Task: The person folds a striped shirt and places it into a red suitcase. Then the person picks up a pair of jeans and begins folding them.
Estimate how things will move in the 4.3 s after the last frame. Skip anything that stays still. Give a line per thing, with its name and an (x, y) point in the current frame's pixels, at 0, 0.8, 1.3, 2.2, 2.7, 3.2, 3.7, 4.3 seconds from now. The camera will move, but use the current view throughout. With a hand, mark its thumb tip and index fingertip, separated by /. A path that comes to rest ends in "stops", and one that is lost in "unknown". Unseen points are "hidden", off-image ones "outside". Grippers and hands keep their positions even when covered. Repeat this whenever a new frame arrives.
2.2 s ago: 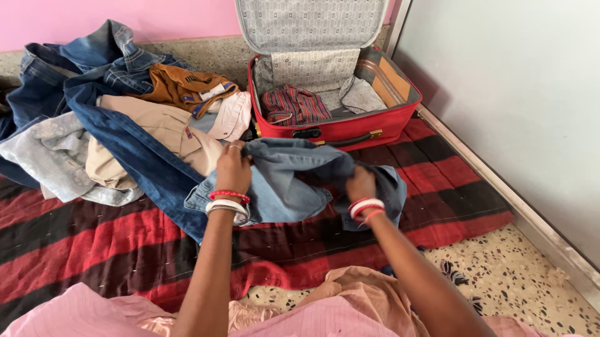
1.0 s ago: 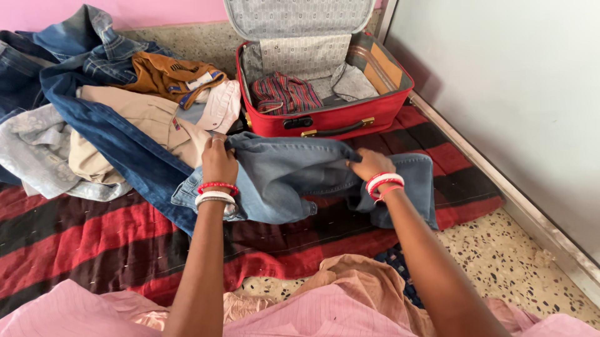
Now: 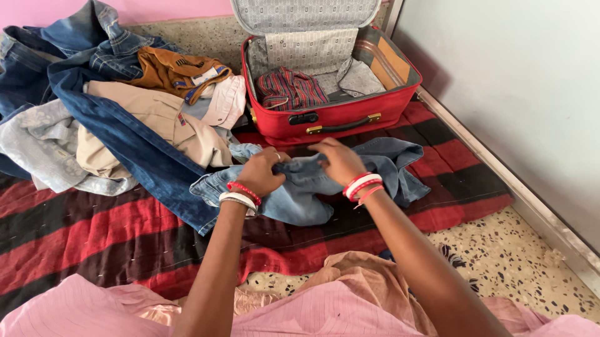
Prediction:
light blue faded jeans: (300, 183) (299, 172) (304, 171) (280, 165) (279, 164) (284, 162) (279, 150) (282, 155)
left hand: (281, 175)/(288, 160) (274, 155)/(268, 146) (285, 160)/(277, 148) (229, 169)/(217, 151) (292, 176)/(294, 170) (265, 156)/(265, 152) (256, 148)/(254, 143) (254, 151)/(254, 145)
right hand: (324, 162)/(313, 149) (337, 155)/(330, 151) (349, 134)/(349, 131) (311, 165)/(309, 167) (305, 177)/(304, 177) (347, 168)/(345, 163) (368, 137)/(365, 116) (337, 172)/(338, 154)

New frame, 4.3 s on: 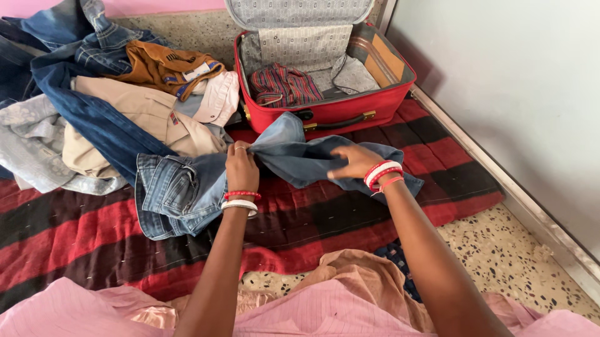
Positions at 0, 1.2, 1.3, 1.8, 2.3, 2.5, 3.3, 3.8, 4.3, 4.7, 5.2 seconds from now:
light blue faded jeans: (277, 155) (272, 167) (270, 166) (271, 153) (270, 148) (273, 137) (276, 160) (274, 159) (267, 162) (260, 141) (282, 173)
left hand: (248, 151)/(248, 145) (233, 147)/(231, 140) (234, 147)/(232, 138) (232, 143)/(229, 135) (232, 142)/(229, 134) (234, 141)/(230, 133) (241, 147)/(240, 138) (233, 143)/(231, 137) (224, 145)/(221, 141) (210, 136)/(203, 130) (280, 179)/(264, 159)
right hand: (332, 172)/(333, 154) (276, 227)/(300, 204) (282, 214)/(300, 198) (342, 170)/(342, 154) (350, 151)/(350, 146) (370, 129)/(368, 110) (318, 169)/(314, 167) (326, 148)/(326, 147) (276, 209)/(291, 192) (328, 159)/(334, 155) (321, 169)/(322, 166)

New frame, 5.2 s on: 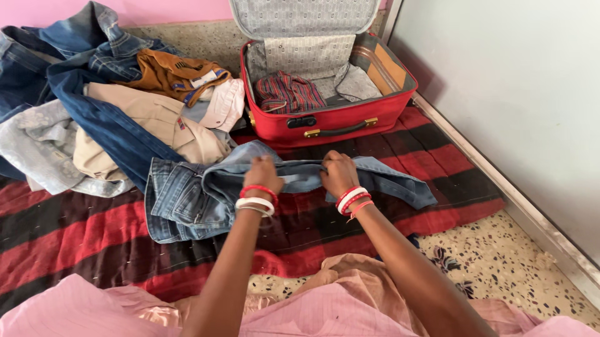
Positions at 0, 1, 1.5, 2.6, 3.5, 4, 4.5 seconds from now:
light blue faded jeans: (286, 175) (292, 153) (284, 170) (292, 181) (283, 179) (280, 170) (276, 166)
left hand: (284, 180)/(268, 161) (277, 149)/(275, 141) (267, 159)/(265, 153) (277, 169)/(282, 161) (248, 163)/(248, 154) (246, 154)/(246, 146) (232, 150)/(230, 143)
right hand: (323, 171)/(324, 168) (354, 136)/(352, 120) (342, 171)/(344, 160) (322, 181)/(314, 168) (319, 179)/(317, 175) (330, 170)/(334, 163) (328, 166)/(328, 167)

